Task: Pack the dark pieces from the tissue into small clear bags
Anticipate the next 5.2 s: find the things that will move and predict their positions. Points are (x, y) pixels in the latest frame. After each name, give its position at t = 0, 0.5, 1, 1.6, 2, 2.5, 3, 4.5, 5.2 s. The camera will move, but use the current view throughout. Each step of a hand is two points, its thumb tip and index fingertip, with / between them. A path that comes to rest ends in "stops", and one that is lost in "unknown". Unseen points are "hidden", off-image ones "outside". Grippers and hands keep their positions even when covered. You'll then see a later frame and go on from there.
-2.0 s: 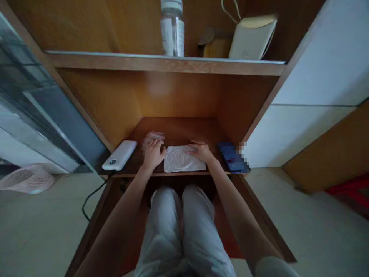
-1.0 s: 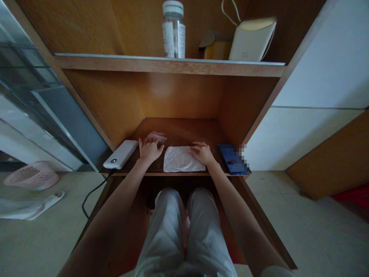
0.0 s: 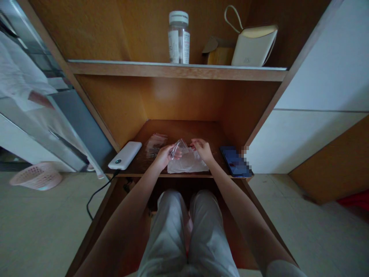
left hand: (174, 145)/(179, 148) (174, 148)/(174, 143) (178, 154)/(182, 153) (180, 148)/(180, 150) (181, 150)/(181, 152) (180, 153)/(180, 154) (179, 151)/(179, 152) (169, 146)/(171, 149) (175, 153)/(175, 152)
right hand: (193, 140)/(190, 142) (185, 146)/(187, 149) (183, 149)/(183, 149) (181, 152)/(179, 149) (182, 151)/(181, 152) (183, 153)/(182, 155) (187, 150)/(183, 150) (186, 149)/(186, 149) (187, 145)/(185, 144)

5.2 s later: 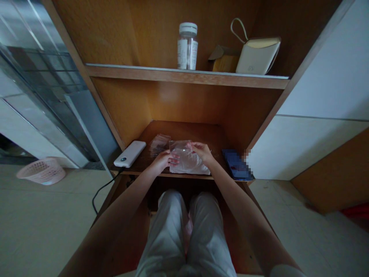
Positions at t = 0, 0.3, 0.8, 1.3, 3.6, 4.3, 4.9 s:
small clear plastic bag: (181, 151) (179, 149) (175, 149) (167, 151) (180, 142) (178, 150) (177, 153)
left hand: (176, 155)/(177, 153) (180, 155)/(181, 142) (178, 153)/(177, 143) (172, 159)/(172, 150) (178, 148)/(176, 143) (178, 148)/(178, 149) (176, 147)/(177, 147)
right hand: (189, 146)/(187, 146) (184, 147)/(182, 148) (182, 148)/(180, 149) (184, 139)/(179, 140) unknown

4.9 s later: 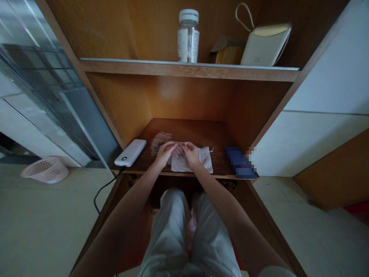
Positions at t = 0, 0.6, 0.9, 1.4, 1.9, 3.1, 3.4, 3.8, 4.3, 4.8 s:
small clear plastic bag: (178, 152) (178, 152) (178, 152) (177, 153) (177, 152) (179, 148) (182, 144) (184, 140) (191, 134) (211, 143)
right hand: (182, 144)/(182, 147) (181, 145)/(181, 147) (181, 146)/(180, 147) (180, 147)/(180, 148) (181, 145)/(179, 147) (186, 140)/(183, 147) (192, 139)/(188, 142) (188, 141)/(189, 137) (195, 137)/(197, 133) (214, 142)/(212, 140)

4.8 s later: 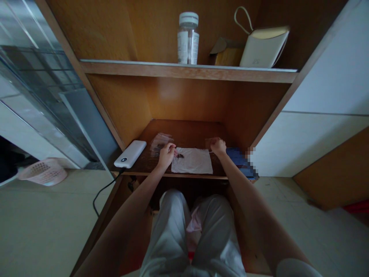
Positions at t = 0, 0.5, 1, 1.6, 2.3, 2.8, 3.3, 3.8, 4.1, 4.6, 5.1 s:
small clear plastic bag: hidden hidden (164, 141) (168, 141) (175, 143) (177, 148) (180, 147) (180, 145) (180, 146) (179, 147) (176, 147)
left hand: (174, 147)/(176, 147) (174, 147)/(176, 147) (170, 145)/(171, 141) (171, 144)/(173, 145) (165, 140)/(164, 136) (166, 140)/(170, 141) (168, 142)/(171, 142) (174, 145)/(175, 144) (177, 150)/(178, 147) (176, 150)/(177, 148) (175, 151)/(177, 150)
right hand: (213, 143)/(212, 141) (207, 139)/(205, 135) (197, 144)/(196, 140) (198, 144)/(196, 141) (198, 144)/(195, 140) (198, 143)/(196, 140) (193, 139)/(193, 141) (187, 141)/(186, 142) (186, 143)/(184, 141) (184, 145)/(182, 144) (181, 147)/(179, 146)

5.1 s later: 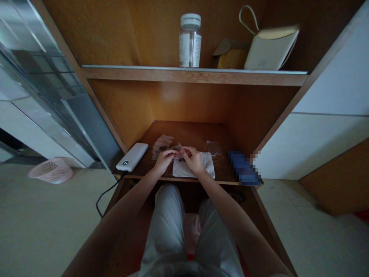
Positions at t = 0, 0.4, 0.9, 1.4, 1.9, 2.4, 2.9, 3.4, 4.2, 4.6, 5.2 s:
left hand: (176, 155)/(179, 153) (178, 152)/(179, 151) (178, 153)/(180, 152) (179, 153)/(179, 153) (178, 152)/(179, 151) (178, 152)/(179, 152) (179, 152)/(180, 151) (178, 153)/(179, 154) (175, 150)/(175, 151) (165, 145)/(167, 143) (175, 151)/(176, 140)

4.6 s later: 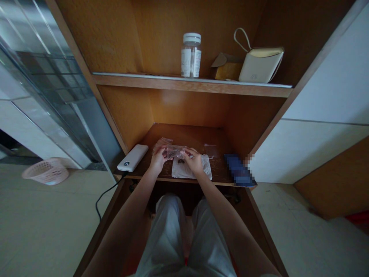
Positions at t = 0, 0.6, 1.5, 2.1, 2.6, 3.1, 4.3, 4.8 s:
small clear plastic bag: (173, 152) (177, 151) (171, 153) (173, 151) (176, 149) (179, 148) (179, 157) (179, 158)
left hand: (166, 148)/(167, 146) (175, 153)/(176, 142) (172, 154)/(172, 148) (177, 153)/(175, 146) (177, 151)/(175, 141) (172, 149)/(173, 148) (177, 154)/(176, 155) (175, 154)/(178, 155)
right hand: (183, 153)/(181, 150) (183, 150)/(179, 152) (189, 147)/(185, 146) (188, 148)/(183, 149) (186, 150)/(184, 152) stops

